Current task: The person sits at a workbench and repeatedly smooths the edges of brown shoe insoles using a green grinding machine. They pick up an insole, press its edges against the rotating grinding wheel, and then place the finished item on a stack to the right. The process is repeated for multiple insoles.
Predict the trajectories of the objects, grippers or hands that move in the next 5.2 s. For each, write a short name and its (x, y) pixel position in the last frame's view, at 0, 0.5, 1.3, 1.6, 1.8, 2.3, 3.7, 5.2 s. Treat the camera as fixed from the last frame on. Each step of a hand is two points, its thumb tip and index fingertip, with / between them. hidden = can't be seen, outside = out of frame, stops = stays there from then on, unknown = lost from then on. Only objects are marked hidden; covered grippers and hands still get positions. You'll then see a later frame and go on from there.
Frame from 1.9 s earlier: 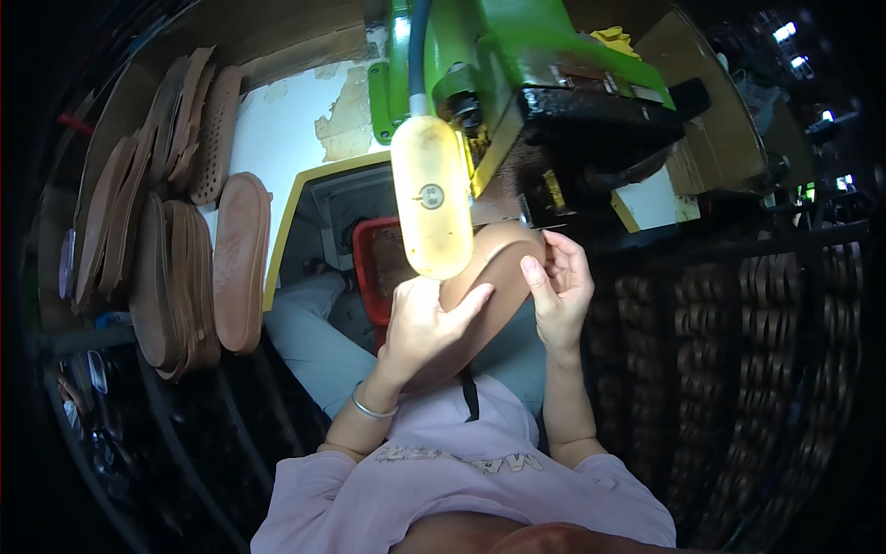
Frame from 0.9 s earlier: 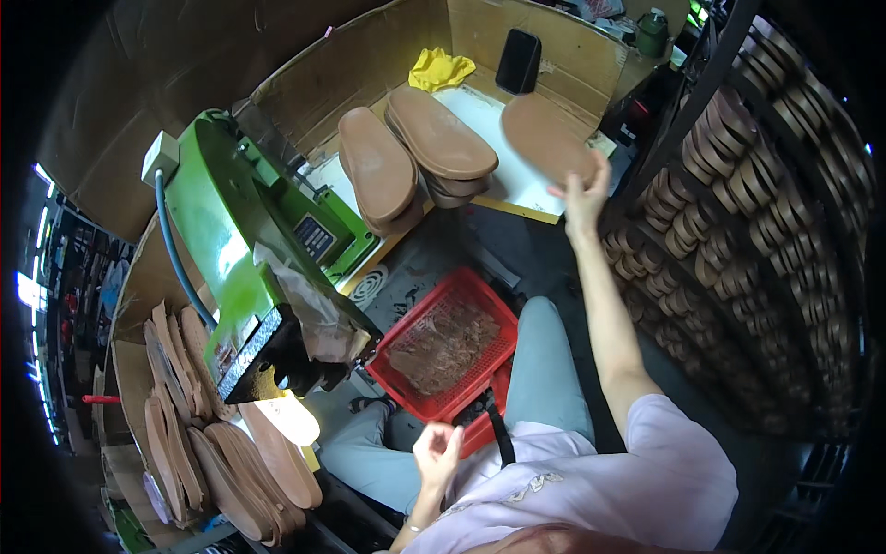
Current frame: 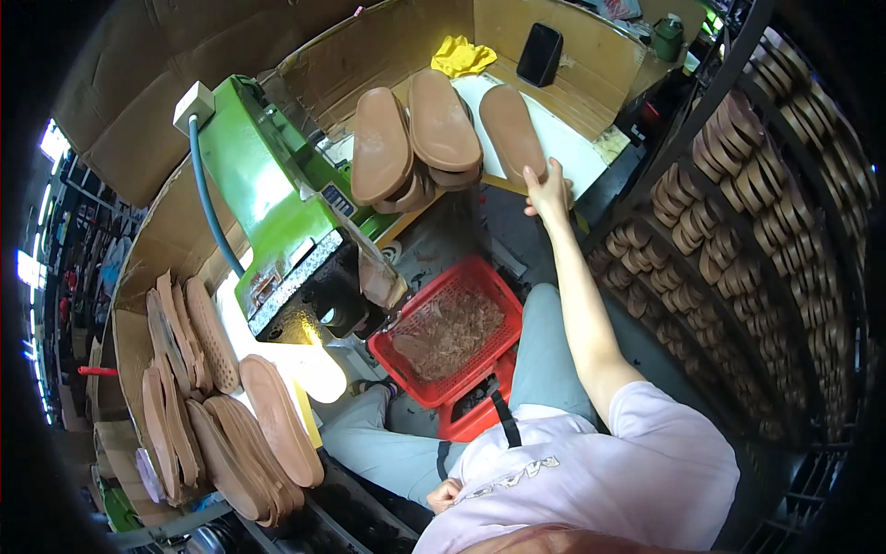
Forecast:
brown shoe insole: (512, 136) (519, 164) stops
brown shoe insole: (281, 420) (276, 411) (474, 367) (473, 367) (490, 354) (479, 314) (468, 375) (387, 406)
left hand: (438, 477)/(448, 492) (282, 452)/(297, 444) (441, 356)/(424, 342) (434, 334)/(428, 324) (422, 347)/(417, 331) (415, 359)/(409, 342) (434, 335)/(427, 316) (376, 451)/(370, 436)
right hand: (529, 171)/(550, 160) (475, 265)/(479, 255) (548, 393)/(535, 362) (545, 424)/(537, 390) (583, 384)/(577, 348) (543, 209)/(534, 190) (496, 395)/(489, 355) (428, 333)/(427, 312)

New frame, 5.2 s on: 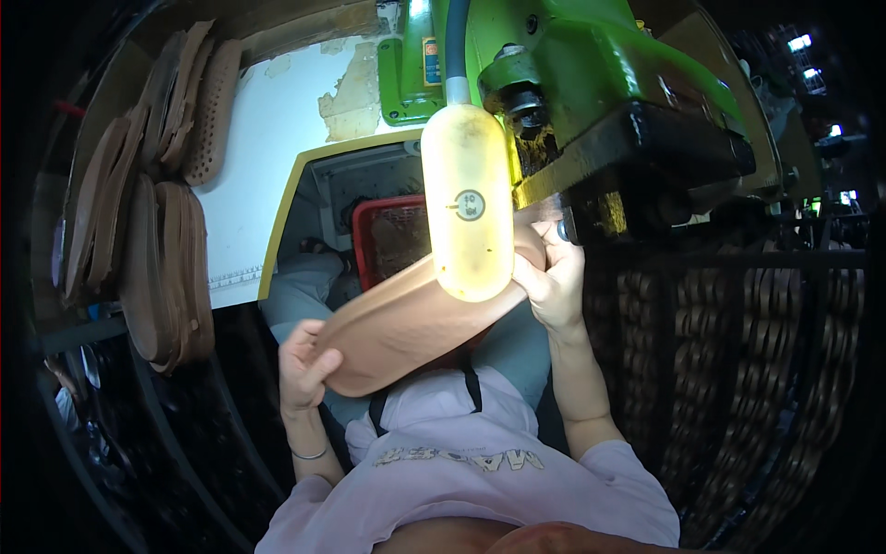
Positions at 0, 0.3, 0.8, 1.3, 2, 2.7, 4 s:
brown shoe insole: (422, 316) (465, 294) (451, 295) (482, 286) (458, 327) (507, 313) (549, 292)
left hand: (340, 347)/(338, 324) (425, 294)/(411, 277) (401, 251)/(386, 243) (439, 248)/(432, 234) (419, 348)/(412, 341) (512, 282)/(504, 259) (424, 256)/(441, 267)
right hand: (501, 255)/(508, 233) (566, 241)/(570, 221) (555, 246)/(551, 235) (594, 237)/(588, 226) (482, 240)/(512, 218) (525, 286)/(560, 264) (657, 247)/(610, 247)

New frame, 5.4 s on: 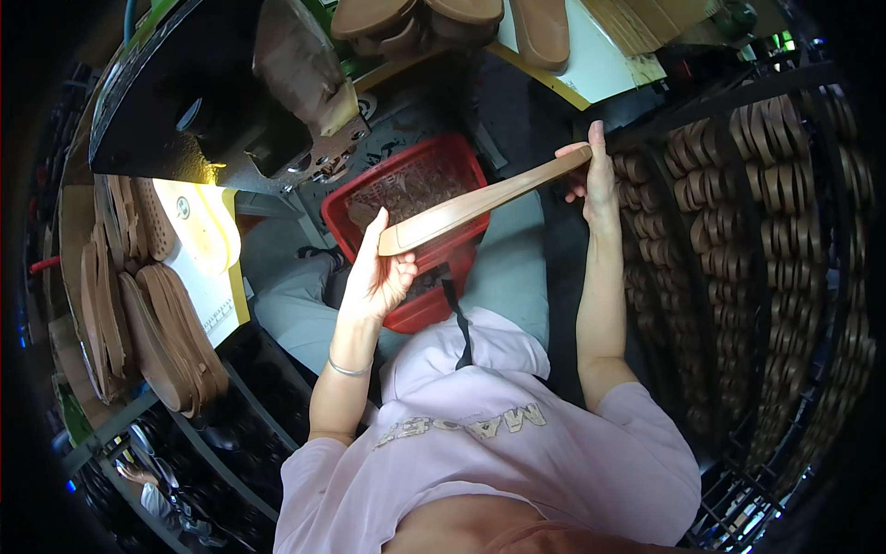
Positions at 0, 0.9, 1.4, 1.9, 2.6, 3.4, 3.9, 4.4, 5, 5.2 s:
brown shoe insole: (485, 201) (631, 58) (580, 47) (558, 51) stops
brown shoe insole: (94, 316) (94, 316) (94, 316) (99, 324) (413, 254) (468, 241) (500, 170) (492, 208) (506, 203) (501, 178)
left hand: (376, 210)/(409, 229) (531, 207)/(524, 187) (143, 381)/(129, 405) (110, 376)/(109, 391) (365, 247)/(358, 224) (380, 218)/(378, 197) (394, 217)/(390, 195) (418, 193)/(410, 175) (392, 210)/(389, 190) (391, 216)/(384, 192)
right hand: (601, 125)/(564, 160) (623, 102)/(624, 93) (545, 57)/(568, 44) (492, 103)/(506, 73) (466, 301)/(455, 270) (530, 312)/(525, 290) (599, 133)/(602, 118) (552, 251)/(557, 217) (603, 216)/(613, 195) (603, 149)/(608, 132)

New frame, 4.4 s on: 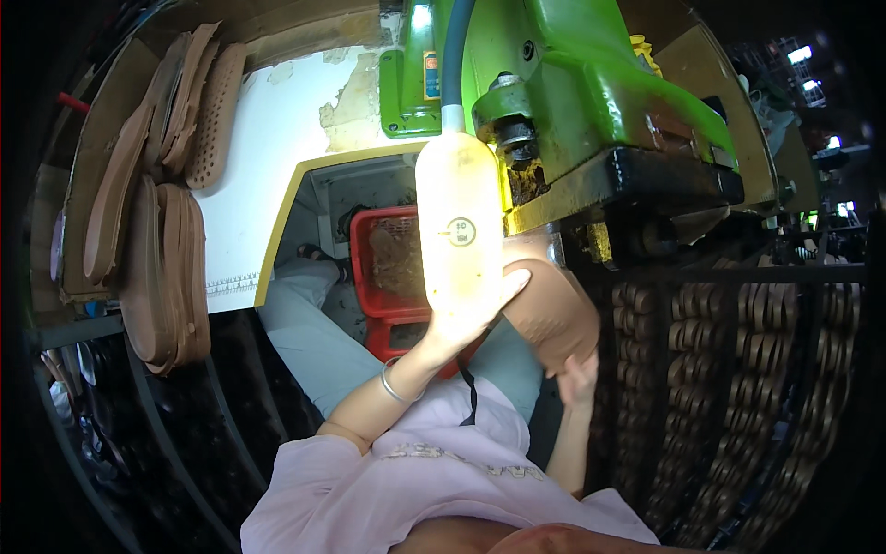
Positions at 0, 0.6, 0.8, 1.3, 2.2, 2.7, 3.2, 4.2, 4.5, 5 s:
brown shoe insole: (543, 305) (562, 307) (567, 286) (470, 298) (491, 328) (549, 305) (497, 292) (505, 289) (438, 298) (438, 283)
left hand: (515, 276)/(509, 256) (484, 280)/(484, 259) (487, 286)/(485, 261) (383, 317)/(378, 283) (477, 282)/(474, 260) (492, 304)/(480, 257) (412, 284)/(410, 258) (424, 278)/(417, 260) (331, 277)/(334, 261) (423, 291)/(395, 253)
right hand: (571, 354)/(580, 327) (628, 342)/(638, 327) (650, 292)/(656, 279) (591, 257)/(598, 242) (490, 369)/(498, 326) (629, 326)/(633, 313) (612, 228)/(611, 207) (628, 225)/(626, 204) (566, 255)/(564, 225) (533, 273)/(544, 245)

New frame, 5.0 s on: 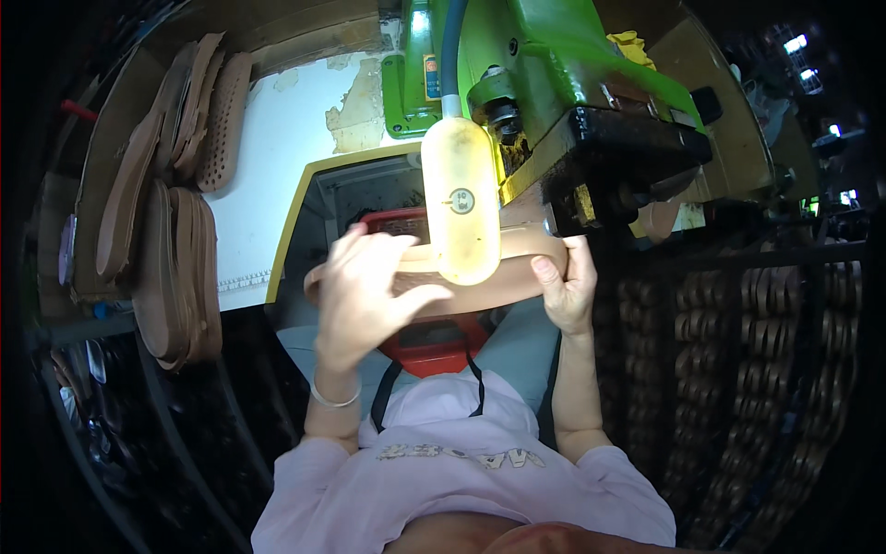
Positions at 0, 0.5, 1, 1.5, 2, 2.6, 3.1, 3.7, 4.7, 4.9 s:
brown shoe insole: (443, 274) (440, 309) (469, 299) (515, 294) (499, 273) (461, 279) (394, 298) (628, 215) hidden hidden
brown shoe insole: (152, 273) (152, 273) (152, 273) (152, 273) (152, 273) (152, 273) (152, 273) (152, 273) (143, 297) (197, 334)
left hand: (429, 279)/(401, 245) (435, 296)/(402, 290) (474, 277)/(463, 250) (459, 287)/(446, 248) (419, 286)/(397, 241) (361, 294)/(346, 263) (318, 346)/(302, 319) (477, 288)/(484, 275) (171, 330)/(134, 323) (231, 387)/(186, 362)
right hand: (534, 260)/(544, 233) (503, 252)/(522, 240) (496, 286)/(525, 262) (587, 324)/(599, 317) (595, 282)/(601, 273) (572, 261)/(574, 258) (483, 256)/(489, 250) (651, 288)/(651, 271) (579, 201)/(578, 197) (466, 259)/(437, 259)

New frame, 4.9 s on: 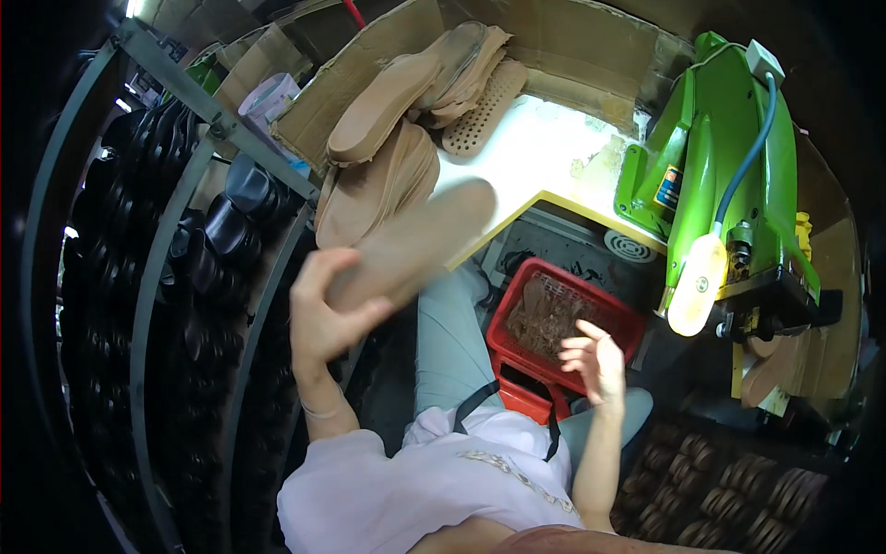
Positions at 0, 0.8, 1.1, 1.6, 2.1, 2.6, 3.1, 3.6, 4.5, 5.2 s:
brown shoe insole: (411, 247) (622, 394) (608, 394) (671, 395) (627, 358) (573, 355) (612, 350) (601, 338) (615, 398) (658, 386)
left hand: (389, 305)/(364, 258) (650, 360)/(654, 342) (627, 349)/(628, 340) (624, 351)/(631, 336) (581, 327)/(586, 309) (487, 341)/(495, 323) (556, 336)/(565, 305) (555, 295)/(558, 273) (641, 352)/(644, 341) (625, 350)/(630, 324)
right hand: (615, 335)/(591, 324) (559, 445)/(571, 428) (563, 463)/(577, 446) (717, 444)/(730, 434) (722, 358)/(733, 345) (665, 346)/(682, 319) (701, 354)/(704, 346) (695, 356)/(696, 356) (565, 448)/(582, 426) (696, 438)/(704, 424)

